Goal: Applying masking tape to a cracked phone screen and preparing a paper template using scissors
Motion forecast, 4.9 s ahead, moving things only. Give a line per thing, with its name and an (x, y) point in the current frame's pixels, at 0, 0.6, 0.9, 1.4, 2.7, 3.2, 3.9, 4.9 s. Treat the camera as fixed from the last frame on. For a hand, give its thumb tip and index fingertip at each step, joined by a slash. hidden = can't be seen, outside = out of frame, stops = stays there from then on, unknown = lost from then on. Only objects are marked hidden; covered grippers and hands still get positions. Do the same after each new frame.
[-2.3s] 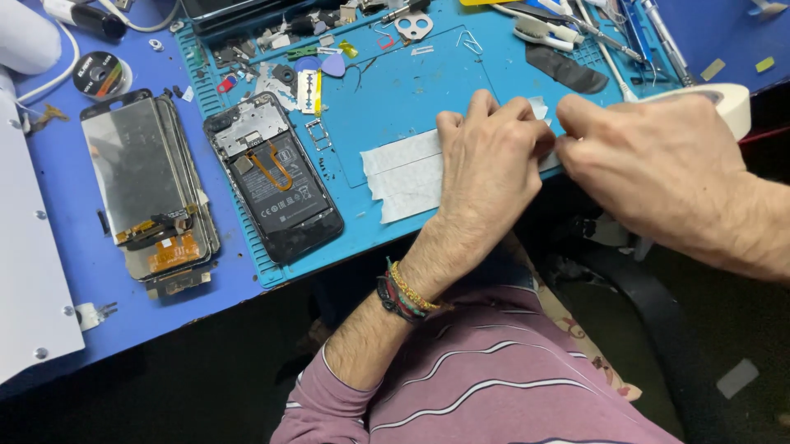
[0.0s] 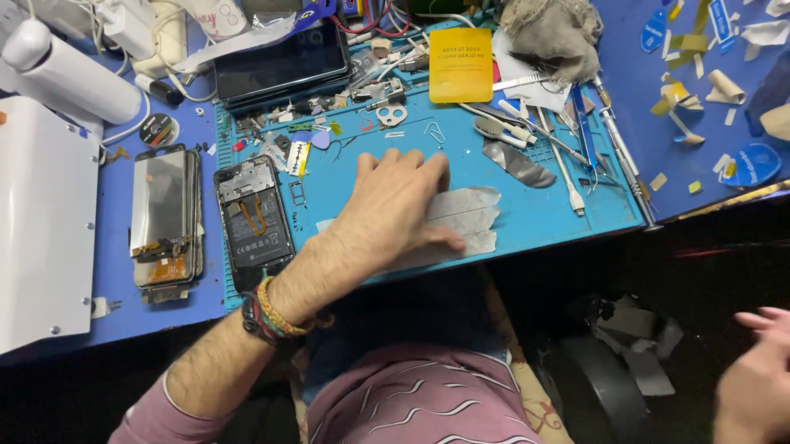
phone screen covered in masking tape: (413, 231) (298, 270) (384, 297) (378, 265) (355, 268) (360, 240) (368, 239) (378, 247)
small metal scissors: hidden hidden hidden hidden (558, 58) (450, 186) (483, 219) (440, 208)
left hand: (464, 254)/(435, 191) (260, 211)/(269, 177) (352, 235)/(376, 208) (358, 218)/(394, 199) (335, 204)/(367, 172) (374, 205)/(395, 187) (385, 193)/(402, 175) (399, 208)/(406, 196)
right hand: (788, 317)/(756, 314) (551, 131)/(545, 123) (534, 77)/(539, 74) (545, 91)/(556, 73) (556, 26)/(557, 20) (442, 202)/(442, 195) (536, 236)/(480, 203) (423, 242)/(444, 213)

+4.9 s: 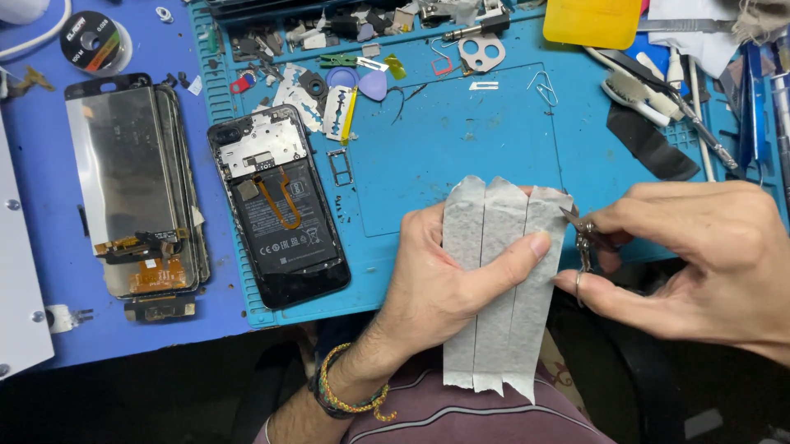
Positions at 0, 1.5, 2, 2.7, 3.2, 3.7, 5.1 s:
phone screen covered in masking tape: (499, 290) (496, 299) (494, 307) (493, 309) (491, 309) stops
small metal scissors: (584, 234) (595, 236) (605, 237) (604, 234) (599, 235) (605, 229) (588, 230)
left hand: (541, 241)/(540, 215) (546, 256)/(555, 225) (549, 268)/(561, 240) (551, 266)/(557, 258) (551, 270)/(527, 272) (550, 270)/(556, 257) (549, 278)/(511, 280)
right hand: (555, 281)/(589, 242) (576, 293)/(592, 232) (607, 294)/(603, 232) (613, 280)/(617, 223) (602, 283)/(617, 227) (618, 267)/(617, 223) (599, 278)/(608, 231)

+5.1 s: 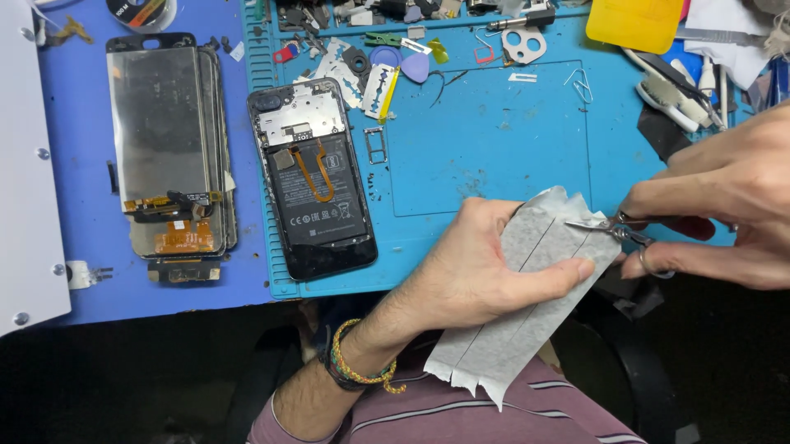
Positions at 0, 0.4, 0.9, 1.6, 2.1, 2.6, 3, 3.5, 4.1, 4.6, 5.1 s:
phone screen covered in masking tape: (521, 298) (522, 300) (518, 303) (518, 302) (518, 303) (518, 304) (517, 306) (519, 308) (518, 311) (516, 316) (514, 322)
small metal scissors: (616, 228) (615, 231) (609, 234) (616, 238) (605, 242) (596, 235) (593, 231) (585, 229) (584, 229) (588, 235) (597, 237)
left hand: (586, 267)/(546, 267) (586, 270)/(545, 269) (584, 275)/(546, 276) (584, 279)/(545, 278) (585, 278)/(554, 279) (584, 279)/(577, 270) (582, 278)/(582, 266) (583, 280)/(602, 260) (590, 287)/(563, 289) (590, 299)/(583, 289) (594, 309)/(593, 286)
right hand: (625, 274)/(635, 230) (617, 286)/(649, 228) (614, 288)/(637, 240) (623, 294)/(649, 238) (606, 295)/(647, 243) (603, 289)/(626, 238) (603, 284)/(629, 241) (588, 283)/(633, 234) (601, 273)/(623, 234) (607, 282)/(628, 236) (610, 283)/(643, 238)

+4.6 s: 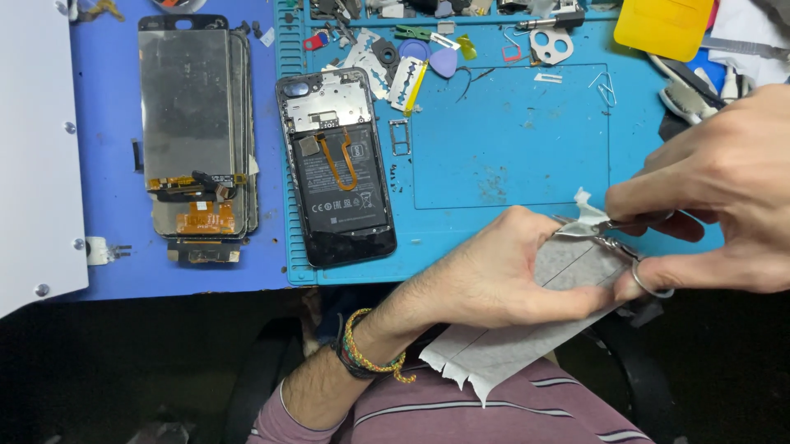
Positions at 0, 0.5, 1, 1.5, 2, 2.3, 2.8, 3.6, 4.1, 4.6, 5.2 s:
phone screen covered in masking tape: (531, 312) (528, 317) (546, 269) (526, 235) (526, 235) (526, 235) (526, 235) (526, 235) (528, 237) (563, 296) (455, 208)
small metal scissors: (604, 236) (612, 238) (695, 187) (646, 223) (650, 191) stops
small scrap of masking tape: hidden (595, 222) (682, 169) (621, 207) (658, 270) (682, 311) (718, 371) hidden hidden hidden hidden
left hand: (612, 294)/(604, 286) (615, 304)/(613, 283) (601, 215)/(602, 166) (693, 265)/(680, 161) (516, 286)/(550, 284) (655, 435)/(673, 385) outside (447, 322)/(460, 318) (489, 332)/(503, 302) (487, 369)/(478, 392) (498, 296)/(474, 238)
right hand: (622, 282)/(644, 237) (624, 284)/(659, 240) (682, 251)/(738, 219) (649, 242)/(692, 212) (676, 220)/(662, 144) (624, 363)/(599, 310) (737, 376)/(727, 374) (663, 346)/(667, 344) (678, 324)/(692, 324) (724, 283)/(733, 185) (600, 217)/(614, 189)

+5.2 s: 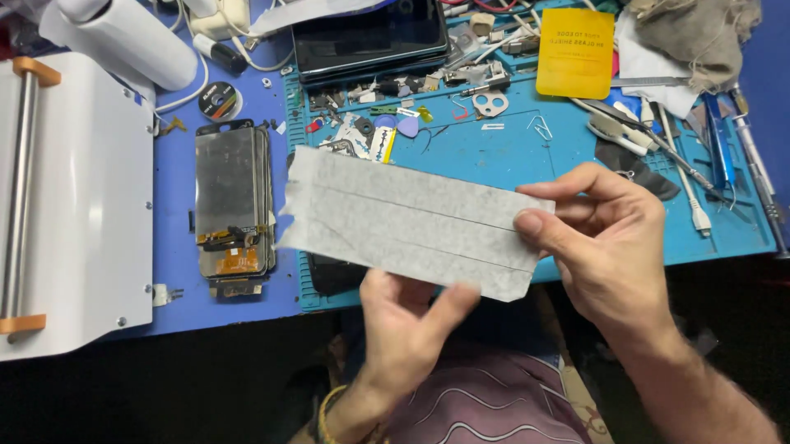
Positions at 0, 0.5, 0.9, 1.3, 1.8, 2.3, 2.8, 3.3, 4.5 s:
phone screen covered in masking tape: (413, 226) (433, 171) (447, 163) (458, 167) (474, 189) (501, 237) (515, 260) (517, 262) (516, 273)
small metal scissors: (606, 204) (606, 204) (606, 204) (606, 204) (606, 204) (599, 211) (627, 232) (598, 235) (610, 239)
left hand: (452, 292)/(431, 248) (474, 194)/(472, 205) (500, 197)/(495, 205) (488, 181)/(480, 189) (493, 171)/(482, 156) (529, 210)/(535, 180) (543, 244)/(556, 229) (542, 250)/(555, 232) (546, 264)/(567, 244)
right hand: (521, 219)/(532, 198) (581, 202)/(572, 175) (565, 214)/(573, 228) (570, 221)/(566, 238) (638, 235)/(618, 204) (643, 226)/(610, 193) (621, 247)/(613, 226) (583, 268)/(607, 221) (605, 284)/(619, 235)

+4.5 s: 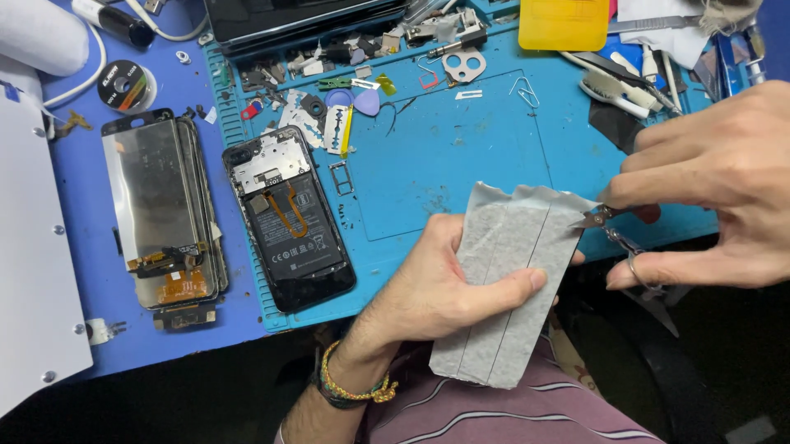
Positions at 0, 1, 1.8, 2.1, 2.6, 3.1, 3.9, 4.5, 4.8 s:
phone screen covered in masking tape: (509, 286) (508, 294) (499, 294) (499, 294) (501, 295) (504, 295) (500, 298) (501, 301) (501, 305)
small metal scissors: (607, 222) (604, 242) (600, 241) (599, 241) (596, 234) (601, 234) (575, 246) (579, 259) (560, 276)
left hand: (544, 277)/(566, 247) (542, 288)/(549, 269) (539, 288)/(540, 278) (539, 287)/(535, 275) (542, 290)/(557, 272) (543, 290)/(545, 273) (543, 292)/(532, 275) (544, 292)/(539, 272) (543, 295)/(530, 278)
right hand: (608, 284)/(621, 222) (617, 293)/(622, 228) (615, 283)/(640, 228) (614, 291)/(638, 229) (619, 272)/(642, 225) (620, 261)/(633, 224) (606, 279)/(616, 223) (604, 274)/(615, 230) (585, 281)/(610, 228)

